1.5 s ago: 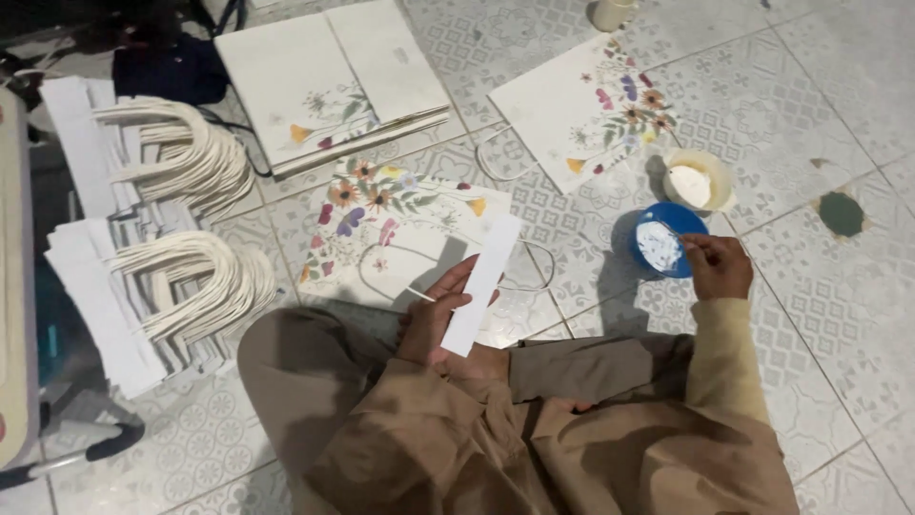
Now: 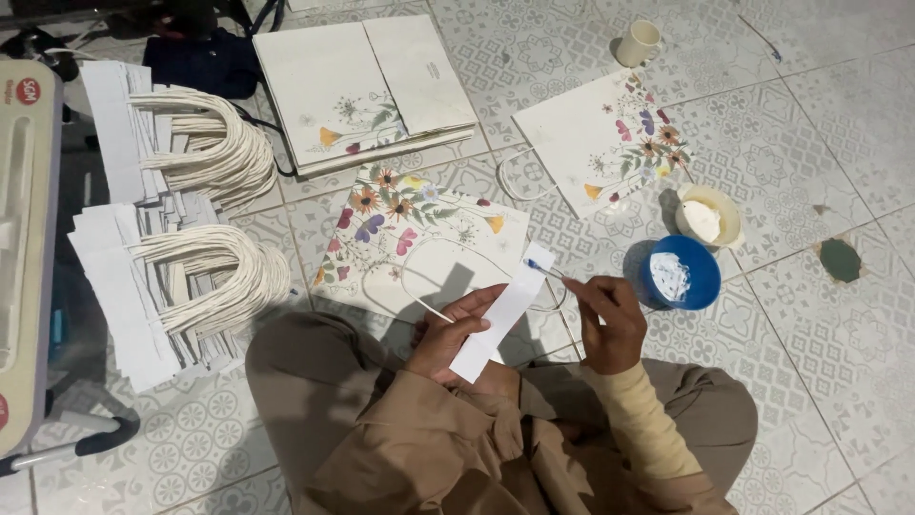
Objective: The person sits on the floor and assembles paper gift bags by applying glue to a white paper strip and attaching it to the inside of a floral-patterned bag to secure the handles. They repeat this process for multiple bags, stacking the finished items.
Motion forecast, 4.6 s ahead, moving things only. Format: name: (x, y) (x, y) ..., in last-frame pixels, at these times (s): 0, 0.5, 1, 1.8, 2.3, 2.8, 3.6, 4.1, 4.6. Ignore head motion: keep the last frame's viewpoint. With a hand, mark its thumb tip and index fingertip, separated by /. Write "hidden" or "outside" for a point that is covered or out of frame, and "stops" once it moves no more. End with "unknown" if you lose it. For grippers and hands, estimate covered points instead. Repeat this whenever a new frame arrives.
thin blue-tipped glue brush: (555, 275) (561, 289) (549, 296) (562, 297) (542, 294) (685, 269) (612, 285) (514, 319) (530, 304)
left hand: (486, 323)/(500, 289) (485, 324)/(499, 289) (483, 325)/(498, 289) (491, 317)/(511, 284) (476, 294)/(507, 276) (471, 289)/(498, 274) (475, 286)/(498, 271) (466, 286)/(492, 270) (465, 284)/(491, 268)
right hand: (587, 288)/(570, 280) (592, 298)/(573, 291) (579, 303)/(561, 298) (595, 311)/(576, 300) (573, 309)/(552, 297) (698, 281)/(690, 275) (630, 296)/(623, 281) (547, 328)/(529, 318) (560, 315)/(542, 304)

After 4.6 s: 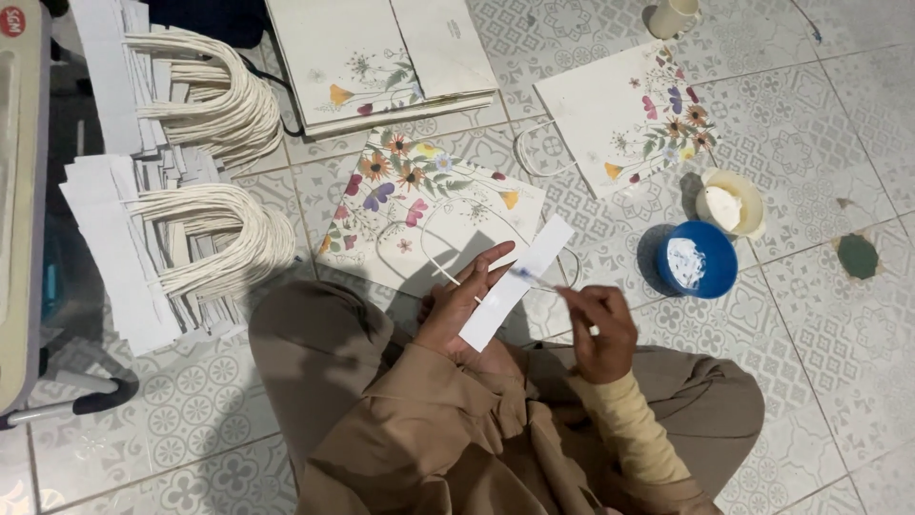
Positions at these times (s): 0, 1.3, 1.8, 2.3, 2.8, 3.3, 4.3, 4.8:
thin blue-tipped glue brush: (548, 285) (522, 324) (695, 276) (663, 272) (547, 307) (552, 301) (571, 288) (566, 289)
right hand: (578, 298)/(561, 286) (554, 334)/(536, 324) (712, 286)/(693, 275) (674, 284)/(672, 273) (578, 315)/(559, 307) (588, 312)/(568, 306) (602, 304)/(585, 294) (598, 306)/(580, 293)

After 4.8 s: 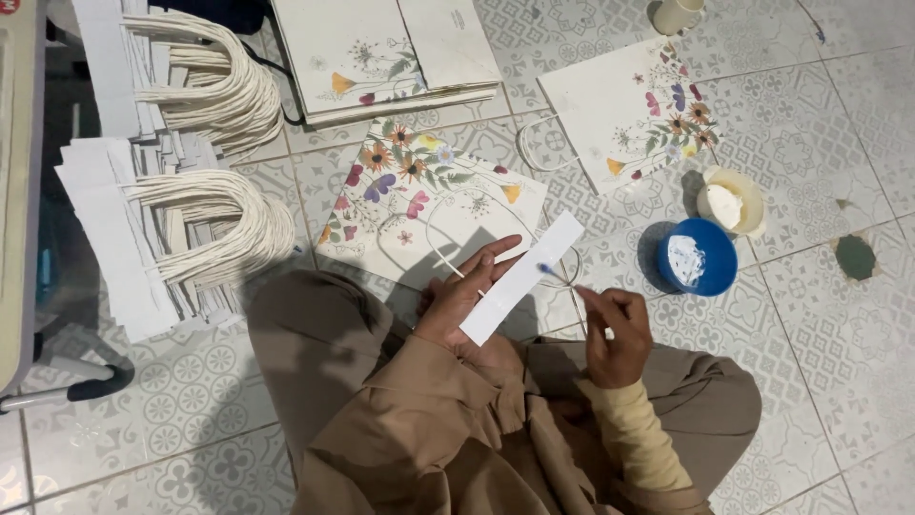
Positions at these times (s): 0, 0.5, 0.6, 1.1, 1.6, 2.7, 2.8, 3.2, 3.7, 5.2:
white paper strip with cord handle: (522, 278) (520, 277) (518, 280) (520, 276) (520, 276) (503, 272) (510, 269) (519, 267) (516, 265) (511, 261)
thin blue-tipped glue brush: (566, 282) (562, 280) (568, 271) (566, 287) (532, 308) (691, 275) (715, 269) (532, 304) (514, 301) (506, 323)
left hand: (487, 255)/(515, 238) (485, 255)/(514, 236) (484, 256)/(513, 238) (484, 253)/(512, 235) (485, 254)/(512, 235) (474, 246)/(492, 230) (479, 244)/(497, 229) (484, 247)/(506, 228) (479, 245)/(505, 224) (472, 243)/(499, 221)
right hand: (597, 299)/(580, 286) (594, 296)/(578, 283) (595, 293)/(582, 278) (594, 305)/(582, 293) (567, 322)/(550, 312) (704, 284)/(692, 276) (733, 282)/(719, 270) (567, 313)/(557, 302) (550, 312)/(535, 300) (544, 333)/(523, 326)

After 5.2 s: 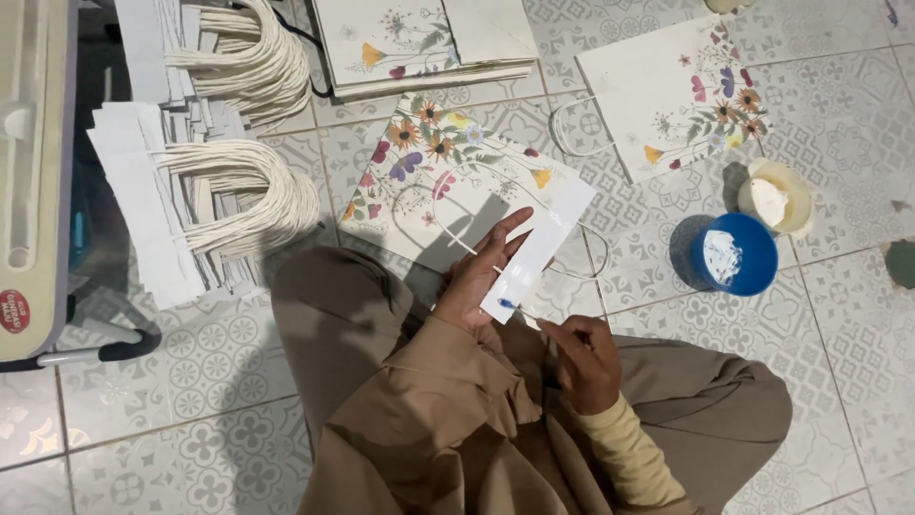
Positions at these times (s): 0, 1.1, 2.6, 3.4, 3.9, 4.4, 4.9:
white paper strip with cord handle: (538, 252) (541, 256) (510, 238) (597, 310) (796, 271) (632, 257) (547, 251)
thin blue-tipped glue brush: (529, 316) (530, 327) (742, 266) stops
left hand: (498, 231)/(527, 210) (502, 232)/(529, 212) (454, 234)/(497, 206) (549, 277)/(608, 283) (539, 269)/(551, 246) (521, 250)/(521, 222) (510, 249)/(515, 232)
right hand: (567, 329)/(546, 320) (563, 341)/(546, 332) (490, 334)/(486, 310) (595, 305)/(608, 236) (752, 252)/(756, 235) (676, 252)/(677, 246) (585, 228)/(583, 228)

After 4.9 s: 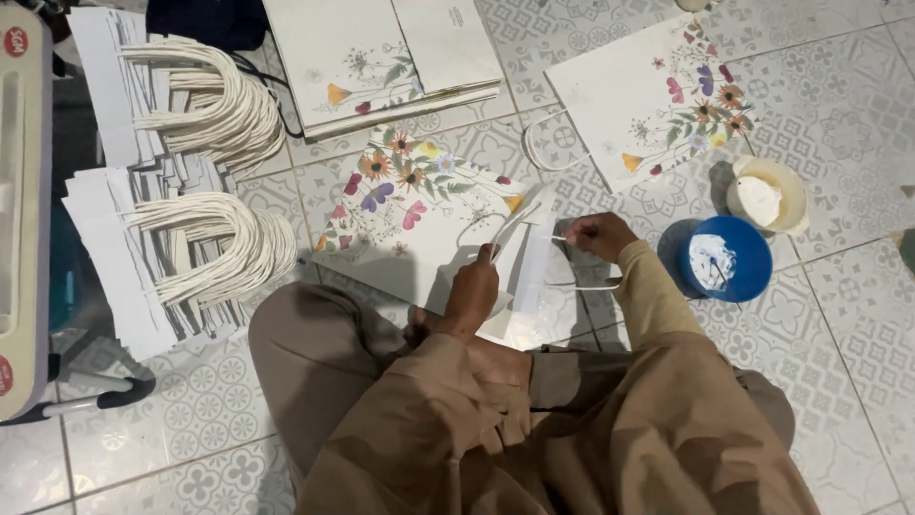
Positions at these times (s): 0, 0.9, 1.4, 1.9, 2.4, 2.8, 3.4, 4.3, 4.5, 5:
white paper strip with cord handle: (533, 265) (520, 270) (523, 273) (522, 276) (523, 274) (521, 274) (521, 275) (557, 268) (556, 265) hidden
left hand: (486, 269)/(492, 251) (493, 273)/(499, 257) (500, 279)/(506, 263) (505, 282)/(507, 265) (506, 282)/(506, 265) (507, 280)/(506, 264) (505, 278)/(507, 265) (544, 282)/(519, 266) (528, 245)/(527, 242) (547, 256)/(541, 227)
right hand: (569, 239)/(568, 239) (553, 239)/(551, 234) (556, 245)/(550, 244) (552, 246)/(545, 242) (554, 245)/(545, 241) (553, 244)/(543, 240) (552, 249)/(538, 243) (579, 248)/(576, 239) (571, 254)/(571, 241) (529, 217)/(530, 186)

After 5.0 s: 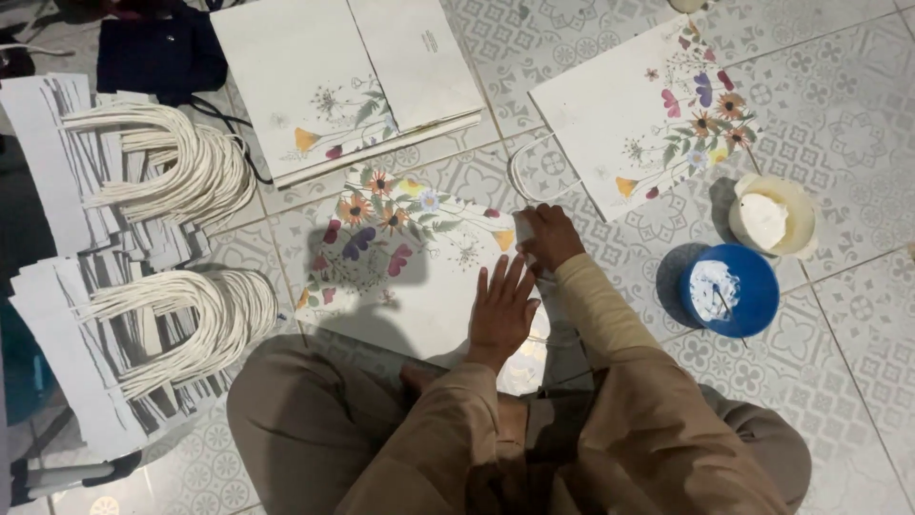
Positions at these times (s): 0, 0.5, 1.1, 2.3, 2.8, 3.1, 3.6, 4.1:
white paper strip with cord handle: hidden hidden (590, 267) hidden (560, 167) stops
floral paper gift bag: (415, 273) (413, 269) (688, 62) (653, 138) stops
floral paper gift bag with folded base: (347, 74) (347, 74) (347, 74) (347, 74) (349, 52) (465, 117) (429, 271) (361, 321)
left hand: (541, 299)/(534, 268) (532, 298)/(525, 271) (540, 195)/(524, 171) (316, 154)/(270, 133) (321, 155)/(270, 142) (322, 175)/(155, 153) (440, 332)/(421, 288) (265, 376)/(277, 378)
right hand: (522, 245)/(523, 212) (516, 225)/(525, 211) (729, 217)/(748, 207) (479, 100)/(500, 84) (457, 46)/(467, 17) (635, 62)/(618, 18) (427, 163)/(409, 159) (180, 277)/(159, 263)

